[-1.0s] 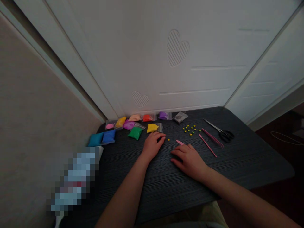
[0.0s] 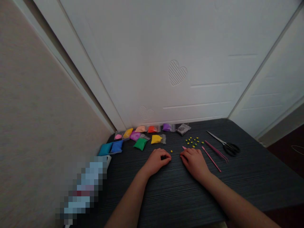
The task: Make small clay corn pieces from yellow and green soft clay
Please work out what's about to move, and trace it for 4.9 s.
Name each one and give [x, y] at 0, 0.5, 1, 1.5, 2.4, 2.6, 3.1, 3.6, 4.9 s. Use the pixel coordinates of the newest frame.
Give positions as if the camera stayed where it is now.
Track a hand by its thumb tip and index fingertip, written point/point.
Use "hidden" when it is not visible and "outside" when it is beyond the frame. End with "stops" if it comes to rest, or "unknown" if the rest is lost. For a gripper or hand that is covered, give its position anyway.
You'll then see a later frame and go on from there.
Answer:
left hand: [171, 161]/[172, 161] [168, 155]/[168, 153] [169, 155]/[170, 152] [169, 157]/[169, 157] [167, 154]/[168, 151] [166, 154]/[168, 151] [169, 156]/[169, 156] [173, 160]/[173, 159] [173, 160]/[172, 160]
right hand: [182, 156]/[180, 156] [182, 155]/[179, 154] [183, 156]/[181, 155] [183, 157]/[183, 157] [185, 157]/[181, 152] [186, 156]/[181, 152] [185, 157]/[181, 152] [183, 159]/[179, 155] [185, 161]/[182, 163]

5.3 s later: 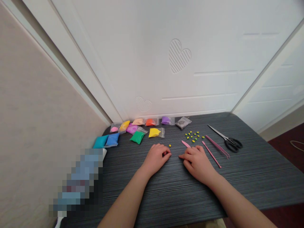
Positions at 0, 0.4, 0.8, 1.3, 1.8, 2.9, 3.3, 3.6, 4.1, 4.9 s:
left hand: [171, 155]/[170, 155] [171, 154]/[171, 155] [170, 154]/[170, 155] [169, 153]/[170, 152] [169, 154]/[171, 150] [171, 151]/[172, 149] [172, 151]/[173, 151] [172, 150]/[174, 151] [171, 149]/[172, 151] [167, 145]/[168, 149]
right hand: [185, 159]/[180, 159] [185, 162]/[178, 157] [184, 165]/[177, 157] [180, 160]/[178, 159] [181, 159]/[179, 160] [175, 152]/[173, 151] [176, 153]/[172, 151] [175, 153]/[172, 150] [176, 153]/[173, 149] [177, 154]/[176, 153]

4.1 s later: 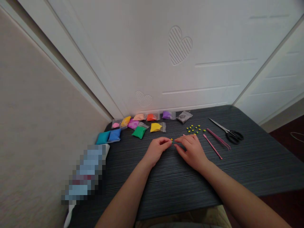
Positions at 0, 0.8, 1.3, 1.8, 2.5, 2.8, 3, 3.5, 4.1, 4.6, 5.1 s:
left hand: [173, 142]/[174, 144] [169, 139]/[169, 143] [170, 141]/[171, 136] [174, 145]/[174, 135] [174, 146]/[176, 144] [179, 147]/[179, 146] [177, 146]/[179, 147] [176, 144]/[177, 145] [178, 146]/[178, 147] [177, 147]/[177, 149] [168, 144]/[169, 145]
right hand: [177, 146]/[175, 142] [179, 147]/[177, 147] [180, 145]/[177, 142] [178, 146]/[174, 142] [184, 143]/[182, 143] [183, 145]/[181, 145] [183, 145]/[180, 144] [181, 146]/[178, 144] [181, 147]/[178, 146] [182, 148]/[179, 148] [184, 145]/[183, 146]

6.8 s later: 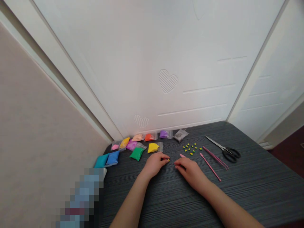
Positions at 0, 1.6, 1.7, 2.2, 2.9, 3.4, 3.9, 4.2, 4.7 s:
small yellow clay ball: [169, 160] [193, 119] [178, 124] [159, 134] [151, 138] [149, 145] [153, 149] [154, 152] [155, 152]
left hand: [168, 161]/[170, 158] [193, 121]/[193, 118] [178, 125]/[179, 123] [158, 137]/[159, 133] [150, 140]/[149, 133] [151, 150]/[148, 144] [153, 154]/[152, 147] [151, 157]/[152, 149] [152, 158]/[153, 151]
right hand: [177, 168]/[174, 166] [177, 163]/[171, 162] [178, 162]/[173, 161] [174, 163]/[174, 164] [179, 151]/[176, 149] [163, 151]/[156, 145] [161, 151]/[155, 150] [164, 156]/[158, 155] [162, 157]/[155, 154]

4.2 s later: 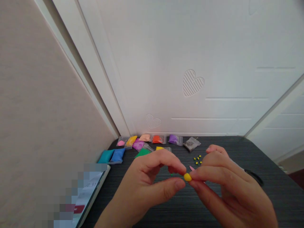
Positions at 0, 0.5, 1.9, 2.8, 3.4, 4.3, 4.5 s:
small yellow clay ball: [188, 177] [189, 178] [191, 172] [184, 175] [184, 175] [189, 168] [187, 168]
left hand: [182, 183]/[186, 173] [181, 183]/[189, 177] [180, 178]/[190, 163] [179, 181]/[191, 171] [176, 179]/[188, 171] [183, 170]/[189, 167] [183, 169]/[188, 169]
right hand: [198, 183]/[195, 184] [194, 184]/[191, 182] [195, 178]/[193, 174] [189, 179]/[188, 178] [186, 176]/[187, 177] [194, 175]/[190, 166] [191, 174]/[186, 166]

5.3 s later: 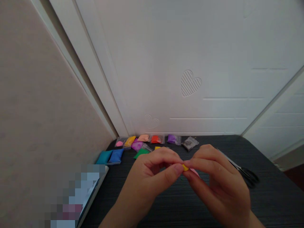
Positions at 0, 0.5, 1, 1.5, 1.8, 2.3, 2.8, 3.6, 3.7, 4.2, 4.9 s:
small yellow clay ball: [185, 167] [186, 170] [187, 168] [189, 169] [189, 169] [184, 166] [177, 164] hidden hidden hidden [180, 186]
left hand: [182, 168]/[186, 169] [183, 169]/[190, 172] [181, 170]/[187, 173] [179, 173]/[186, 165] [180, 173]/[188, 166] [181, 170]/[185, 162] [176, 167]/[177, 161] [181, 190]/[184, 190] [182, 190]/[184, 189] [181, 188]/[184, 187] [169, 176]/[172, 174]
right hand: [189, 175]/[183, 166] [190, 178]/[186, 166] [190, 176]/[189, 169] [192, 175]/[190, 169] [192, 177]/[190, 168] [189, 174]/[186, 167] [208, 174]/[203, 164] [186, 180]/[183, 181] [187, 180]/[184, 181] [196, 178]/[193, 178] [194, 178]/[193, 180]

